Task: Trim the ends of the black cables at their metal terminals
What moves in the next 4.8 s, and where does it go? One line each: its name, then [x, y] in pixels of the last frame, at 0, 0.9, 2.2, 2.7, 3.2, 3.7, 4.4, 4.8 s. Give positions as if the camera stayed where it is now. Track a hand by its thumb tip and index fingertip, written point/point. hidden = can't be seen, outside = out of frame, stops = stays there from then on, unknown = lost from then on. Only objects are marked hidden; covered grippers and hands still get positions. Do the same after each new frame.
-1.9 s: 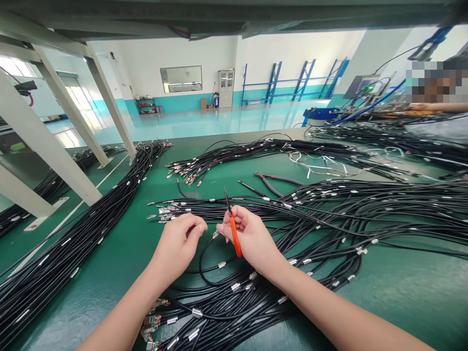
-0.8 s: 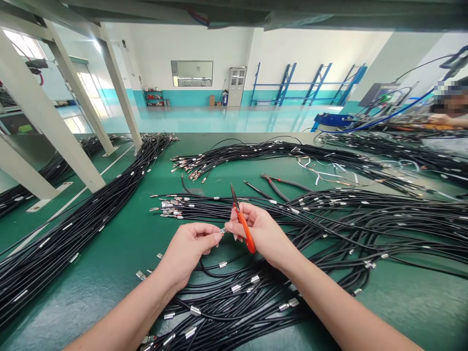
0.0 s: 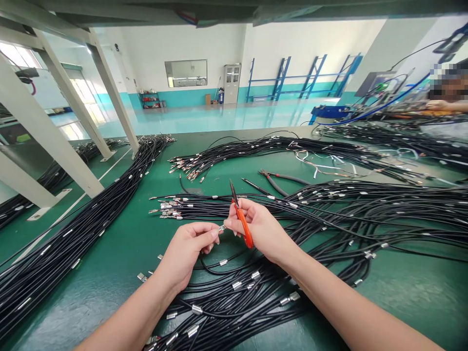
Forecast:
left hand: [223, 231]/[224, 236] [219, 230]/[219, 231] stops

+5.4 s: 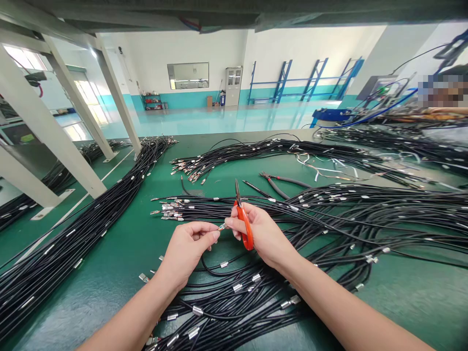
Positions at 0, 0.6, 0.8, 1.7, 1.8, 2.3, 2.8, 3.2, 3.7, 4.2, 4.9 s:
orange-handled scissors: [243, 218] [242, 190] [230, 183] [225, 184] stops
thin black pen-like tool: [257, 189] [257, 189] [257, 189] [255, 148] [241, 181] hidden hidden hidden hidden hidden hidden
black cable with metal terminal: [204, 264] [205, 269] [210, 275] stops
left hand: [222, 231]/[221, 229] [214, 236]/[220, 240] [212, 238]/[224, 244] [215, 237]/[224, 242] [215, 237]/[224, 242] stops
right hand: [226, 216]/[235, 216] [242, 193]/[245, 194] [228, 183]/[231, 181] [262, 154]/[254, 150] [251, 185]/[242, 181] [244, 232]/[239, 235] [241, 236]/[238, 240] [241, 235]/[239, 240] [242, 238]/[239, 242] stops

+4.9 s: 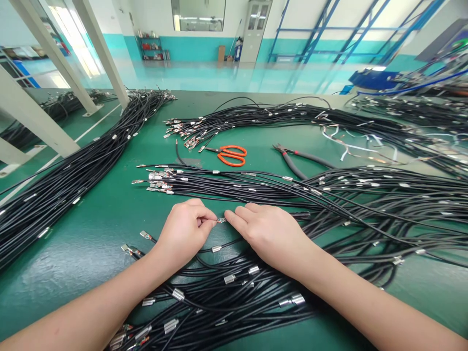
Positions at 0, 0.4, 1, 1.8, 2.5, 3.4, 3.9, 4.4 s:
thin black pen-like tool: hidden hidden hidden hidden hidden [258, 204] [229, 257] [238, 226]
black cable with metal terminal: [199, 260] [200, 261] [200, 260] [200, 261] [200, 261] [193, 247] [176, 257] hidden
left hand: [211, 220]/[220, 225] [211, 220]/[220, 224] [211, 219]/[220, 224] [210, 220]/[219, 225] [210, 220]/[219, 226] [208, 212]/[215, 195] [165, 239]/[168, 243] [152, 268]/[164, 277]
right hand: [241, 224]/[235, 225] [241, 222]/[230, 217] [240, 220]/[229, 217] [242, 221]/[231, 218] [242, 222]/[233, 222] [246, 205]/[242, 189] [233, 251]/[224, 252] [244, 224]/[229, 223]

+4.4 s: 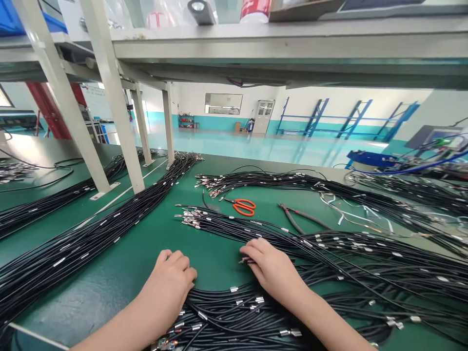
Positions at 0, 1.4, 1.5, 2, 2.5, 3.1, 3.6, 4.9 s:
thin black pen-like tool: [248, 260] [273, 242] [277, 241] [278, 238] [273, 242] [272, 244] [270, 245] [267, 246]
left hand: [188, 275]/[192, 288] [261, 249]/[254, 264] [259, 249]/[252, 267] [251, 245]/[251, 241] [251, 246]/[251, 253] [252, 246]/[245, 255] [253, 247]/[250, 255] [252, 247]/[246, 255]
right hand: [252, 259]/[241, 257] [257, 235]/[253, 238] [259, 235]/[257, 243] [263, 233]/[264, 248] [259, 236]/[263, 251] [258, 238]/[263, 255] [257, 238]/[263, 256] [254, 240]/[258, 254]

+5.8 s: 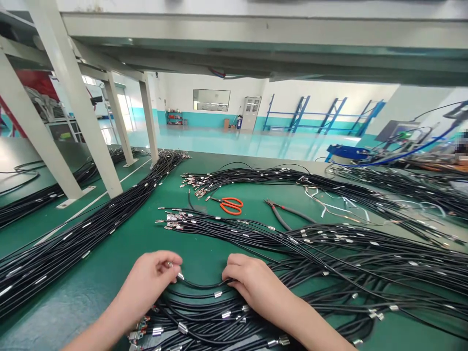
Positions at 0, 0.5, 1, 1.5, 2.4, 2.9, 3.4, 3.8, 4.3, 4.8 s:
thin black pen-like tool: [229, 281] [241, 256] [266, 222] [270, 233] [263, 250] [259, 251] [257, 252] [254, 255] stops
black cable with metal terminal: hidden hidden hidden [207, 217] [214, 312] [211, 307] [215, 312] [214, 311] stops
left hand: [183, 266]/[183, 265] [192, 309]/[193, 319] [202, 299]/[195, 318] [186, 209]/[189, 208] [244, 270]/[244, 270] [237, 262]/[235, 275] [241, 265]/[239, 278] [239, 265]/[240, 264] [237, 262]/[235, 272] [238, 265]/[235, 264]
right hand: [233, 278]/[224, 285] [246, 256]/[236, 258] [271, 219]/[264, 219] [264, 229]/[259, 229] [243, 244]/[243, 255] [241, 248]/[240, 256] [242, 249]/[243, 261] stops

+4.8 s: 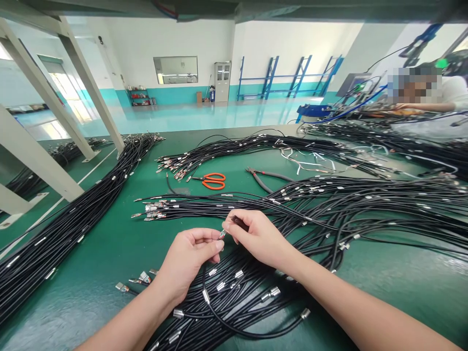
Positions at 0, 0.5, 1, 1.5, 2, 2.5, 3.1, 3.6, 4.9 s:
thin black pen-like tool: [239, 223] [238, 226] [238, 225] [240, 221] [240, 222] [232, 224] [224, 227] [232, 215] [245, 221]
black cable with metal terminal: [205, 291] [204, 291] [204, 290] [203, 288] [201, 278] [184, 244] hidden hidden hidden
left hand: [226, 241]/[223, 239] [223, 239]/[223, 248] [223, 240]/[224, 245] [223, 240]/[224, 245] [216, 229]/[216, 233] [176, 201]/[171, 199] [174, 278]/[180, 293] [201, 244]/[199, 250] [226, 230]/[225, 243]
right hand: [225, 222]/[230, 236] [225, 224]/[229, 236] [225, 224]/[229, 237] [223, 224]/[233, 236] [225, 218]/[225, 230] [219, 262]/[202, 262] [226, 225]/[214, 224] [228, 210]/[226, 214] [228, 221]/[231, 234]

